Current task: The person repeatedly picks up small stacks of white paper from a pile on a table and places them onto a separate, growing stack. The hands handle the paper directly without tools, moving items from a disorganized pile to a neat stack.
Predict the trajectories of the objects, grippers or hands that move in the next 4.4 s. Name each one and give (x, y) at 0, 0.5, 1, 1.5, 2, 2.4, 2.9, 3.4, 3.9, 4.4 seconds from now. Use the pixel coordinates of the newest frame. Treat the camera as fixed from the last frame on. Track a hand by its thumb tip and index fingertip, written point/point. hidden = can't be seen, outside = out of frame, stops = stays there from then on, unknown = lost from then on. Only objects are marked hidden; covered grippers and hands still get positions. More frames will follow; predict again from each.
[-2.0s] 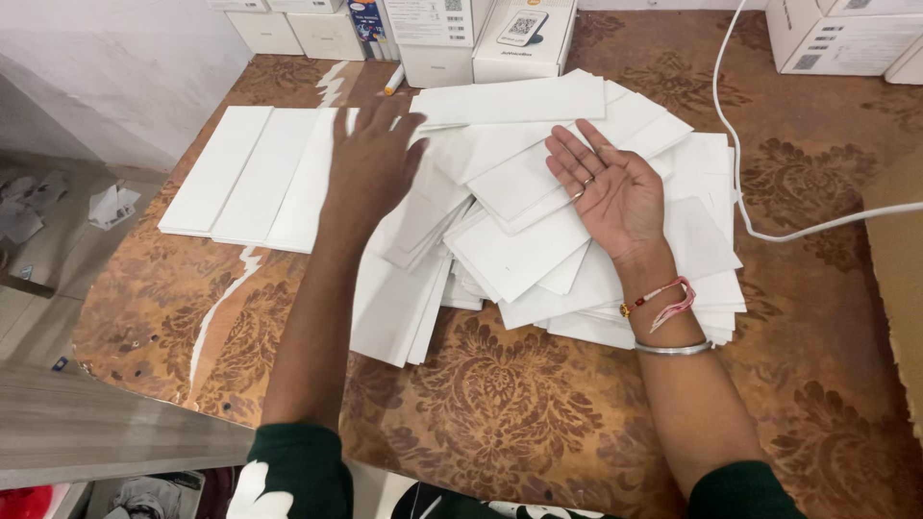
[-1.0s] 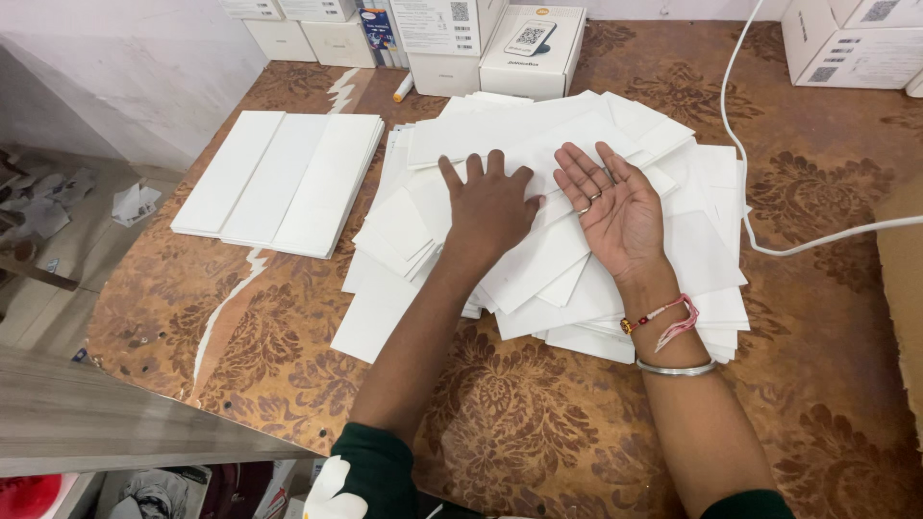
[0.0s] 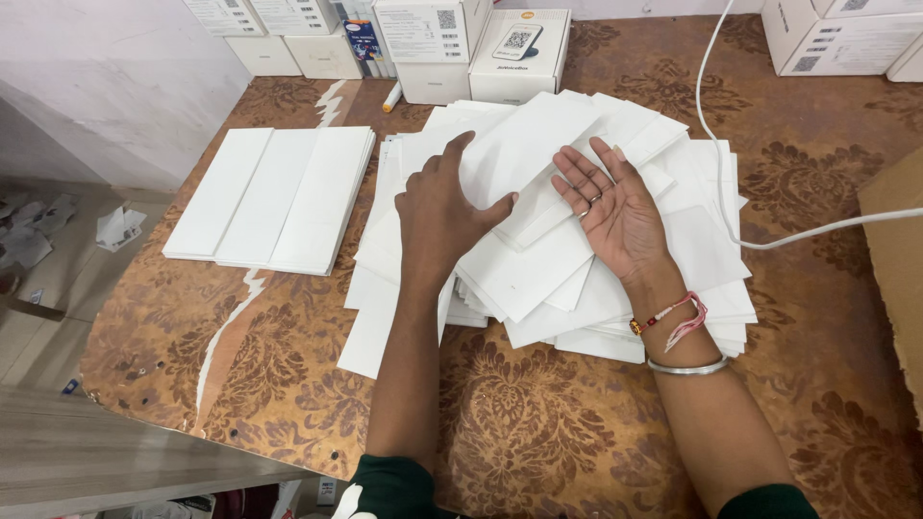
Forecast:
stack of white paper sheets: (522, 151) (646, 161) (620, 190) (614, 198) (612, 195) (606, 195) (620, 184) (627, 183) (620, 188) (619, 188)
white paper sheet: hidden (503, 132) (533, 121) (542, 148) (541, 154) (510, 151) (604, 176) (623, 179) hidden hidden
left hand: (514, 205)/(465, 137) (607, 235)/(568, 167) (498, 132)/(464, 108) (533, 194)/(489, 160) (524, 236)/(489, 185) (502, 192)/(460, 150) (597, 249)/(550, 184) (619, 271)/(572, 212) (532, 248)/(495, 190) (529, 206)/(482, 171)
right hand: (618, 153)/(591, 143) (647, 150)/(589, 141) (674, 142)/(602, 136) (716, 155)/(607, 130) (690, 147)/(598, 135) (681, 147)/(595, 134) (690, 142)/(593, 132) (700, 149)/(601, 138) (711, 155)/(608, 125) (705, 154)/(609, 123)

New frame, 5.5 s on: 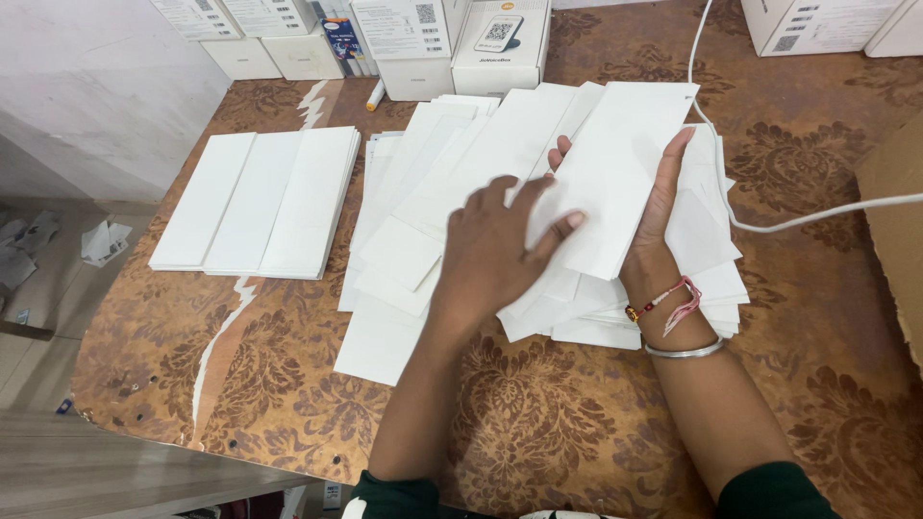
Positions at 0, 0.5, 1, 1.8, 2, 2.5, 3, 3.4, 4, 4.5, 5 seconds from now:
white paper sheet: (512, 147) (515, 152) (564, 152) hidden hidden hidden hidden hidden hidden hidden hidden
white paper sheet: hidden hidden hidden (525, 147) (527, 147) (609, 178) hidden hidden hidden hidden hidden
white paper sheet: hidden hidden hidden hidden hidden (538, 142) (540, 155) (526, 156) (598, 182) hidden hidden
left hand: (575, 227)/(542, 185) (523, 223)/(481, 179) (555, 213)/(507, 157) (526, 220)/(483, 175) (517, 208)/(473, 160) (600, 252)/(545, 153) (538, 224)/(491, 178) (519, 224)/(469, 185) (608, 260)/(534, 197) (533, 224)/(507, 175) (531, 244)/(504, 181)
right hand: (699, 136)/(594, 119) (705, 145)/(593, 116) (683, 124)/(603, 109) (691, 141)/(592, 123) (688, 138)/(593, 116) (690, 137)/(595, 125) (716, 153)/(590, 127) (703, 145)/(603, 115) (685, 137)/(598, 125) (692, 144)/(597, 123) (693, 144)/(604, 119)

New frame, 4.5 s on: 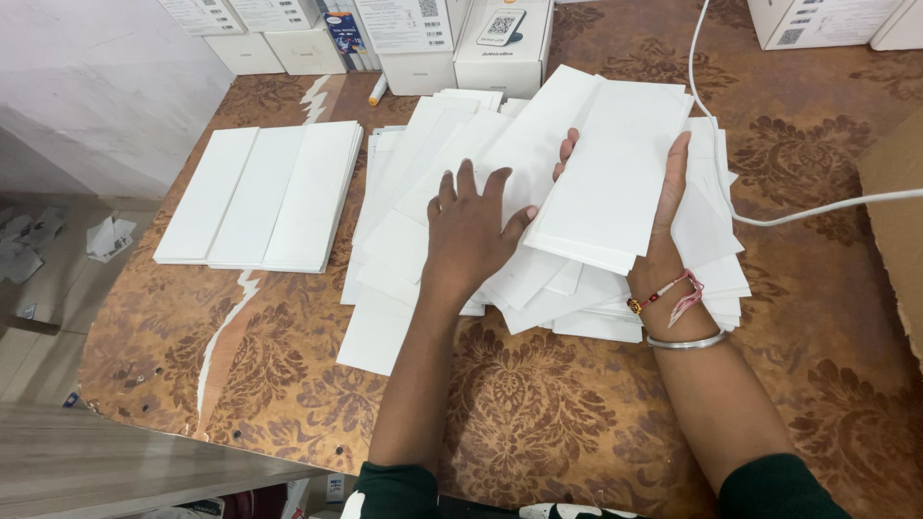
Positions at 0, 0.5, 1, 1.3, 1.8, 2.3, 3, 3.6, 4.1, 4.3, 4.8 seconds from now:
white paper sheet: (534, 140) (536, 147) (527, 151) (537, 135) (623, 169) hidden hidden hidden hidden hidden hidden
white paper sheet: hidden hidden hidden hidden (549, 140) (545, 151) (532, 154) (515, 147) (514, 150) (515, 144) (533, 109)
left hand: (534, 218)/(507, 169) (532, 238)/(505, 176) (520, 217)/(476, 173) (490, 169)/(476, 143) (560, 202)/(545, 167) (531, 234)/(509, 178) (526, 218)/(485, 175) (514, 242)/(464, 178) (496, 221)/(441, 169) (480, 197)/(439, 156) (454, 149)/(447, 134)

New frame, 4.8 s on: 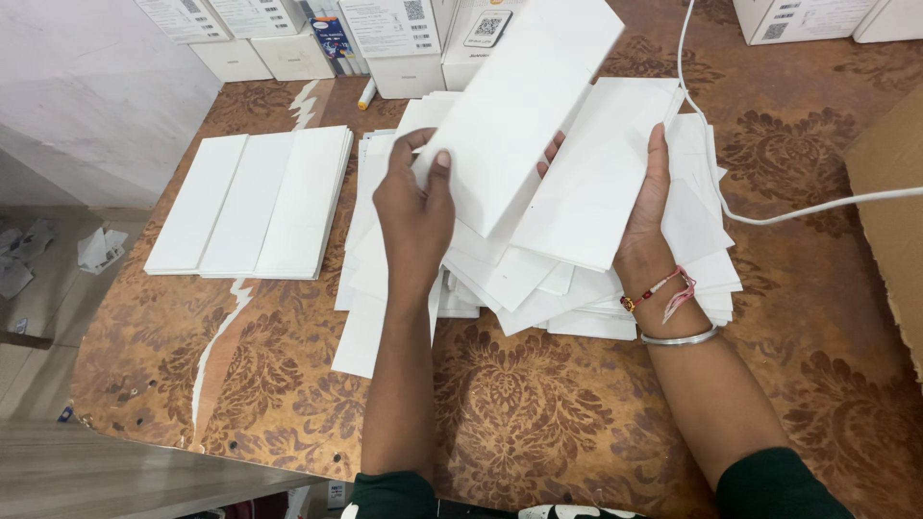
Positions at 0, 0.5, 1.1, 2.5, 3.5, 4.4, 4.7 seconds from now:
stack of white paper sheets: (598, 173) (604, 178) (603, 179) (614, 100) (561, 81) (557, 123) (528, 141)
white paper sheet: (519, 110) (596, 180) hidden hidden hidden hidden hidden
white paper sheet: hidden (515, 149) (517, 157) (611, 103) hidden hidden hidden
left hand: (442, 151)/(434, 136) (511, 196)/(495, 187) (512, 241)/(472, 179) (611, 270)/(527, 149) (560, 253)/(504, 115) (558, 260)/(517, 133) (533, 265)/(483, 141)
right hand: (662, 130)/(591, 119) (670, 129)/(587, 124) (690, 133)/(589, 116) (648, 96)/(562, 90) (516, 173)/(534, 71) (549, 129)/(559, 7) (588, 109)/(544, 64)

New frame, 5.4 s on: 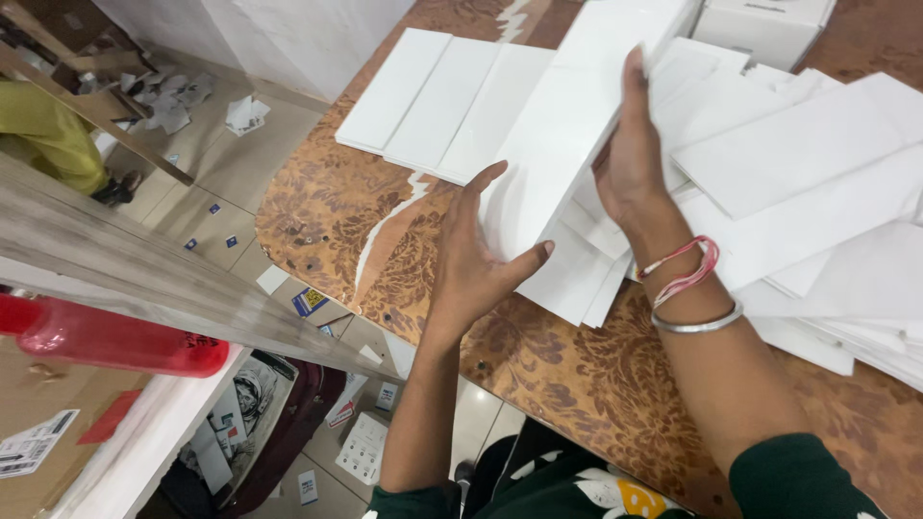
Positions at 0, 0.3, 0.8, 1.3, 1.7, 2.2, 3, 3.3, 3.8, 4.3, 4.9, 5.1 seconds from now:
stack of white paper sheets: (574, 123) (450, 87) (402, 56) (395, 49) (399, 54) (404, 55) (401, 83) stops
thin stack of white paper sheets: (800, 144) (800, 144) (800, 144) (800, 144) (800, 144) (800, 144) (800, 144) (800, 144) (797, 151) (762, 136) (855, 176) (859, 199)
left hand: (546, 251)/(500, 164) (459, 177)/(407, 119) (403, 120)/(362, 66) (395, 108)/(361, 66) (396, 115)/(365, 73) (403, 117)/(364, 65) (519, 104)/(511, 81) (597, 106)/(604, 96) (776, 221)/(755, 143) (780, 193)/(739, 121) (884, 227)/(813, 161) (851, 212)/(791, 149)
right hand: (640, 59)/(586, 56) (475, 154)/(480, 121) (479, 182)/(467, 148) (496, 181)/(462, 141) (496, 179)/(463, 142) (499, 178)/(465, 141) (497, 198)/(502, 180) (555, 226)/(558, 212) outside/(910, 123) outside/(902, 133) outside/(920, 119) outside/(922, 129)

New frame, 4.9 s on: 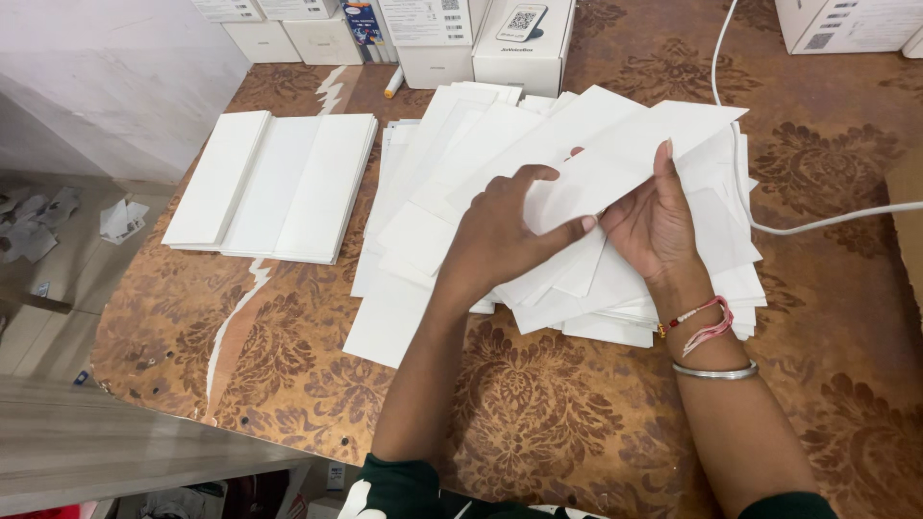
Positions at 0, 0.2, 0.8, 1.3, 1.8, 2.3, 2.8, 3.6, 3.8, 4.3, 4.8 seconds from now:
thin stack of white paper sheets: (627, 163) (641, 179) (634, 196) (657, 188) (645, 192) (644, 194) (630, 196) (618, 199) (619, 200) (617, 199) (629, 201)
white paper sheet: (541, 144) (541, 144) (544, 146) (649, 172) hidden hidden hidden hidden hidden hidden hidden
white paper sheet: hidden hidden hidden hidden hidden (566, 171) (542, 156) (523, 146) (519, 149) (516, 155) (612, 178)
left hand: (593, 230)/(547, 179) (580, 217)/(536, 168) (537, 203)/(487, 161) (617, 247)/(561, 186) (574, 232)/(563, 193) (570, 281)/(552, 197) (550, 234)/(508, 178) (530, 202)/(487, 162) (525, 208)/(488, 163) (522, 241)/(485, 176) (593, 242)/(561, 173)
right hand: (671, 135)/(615, 124) (699, 146)/(620, 131) (723, 144)/(623, 132) (700, 146)/(606, 129) (729, 147)/(637, 126) (730, 149)/(635, 125) (703, 142)/(615, 130) (679, 146)/(603, 146) (675, 143)/(599, 147) (670, 144)/(599, 150) (679, 134)/(615, 126)

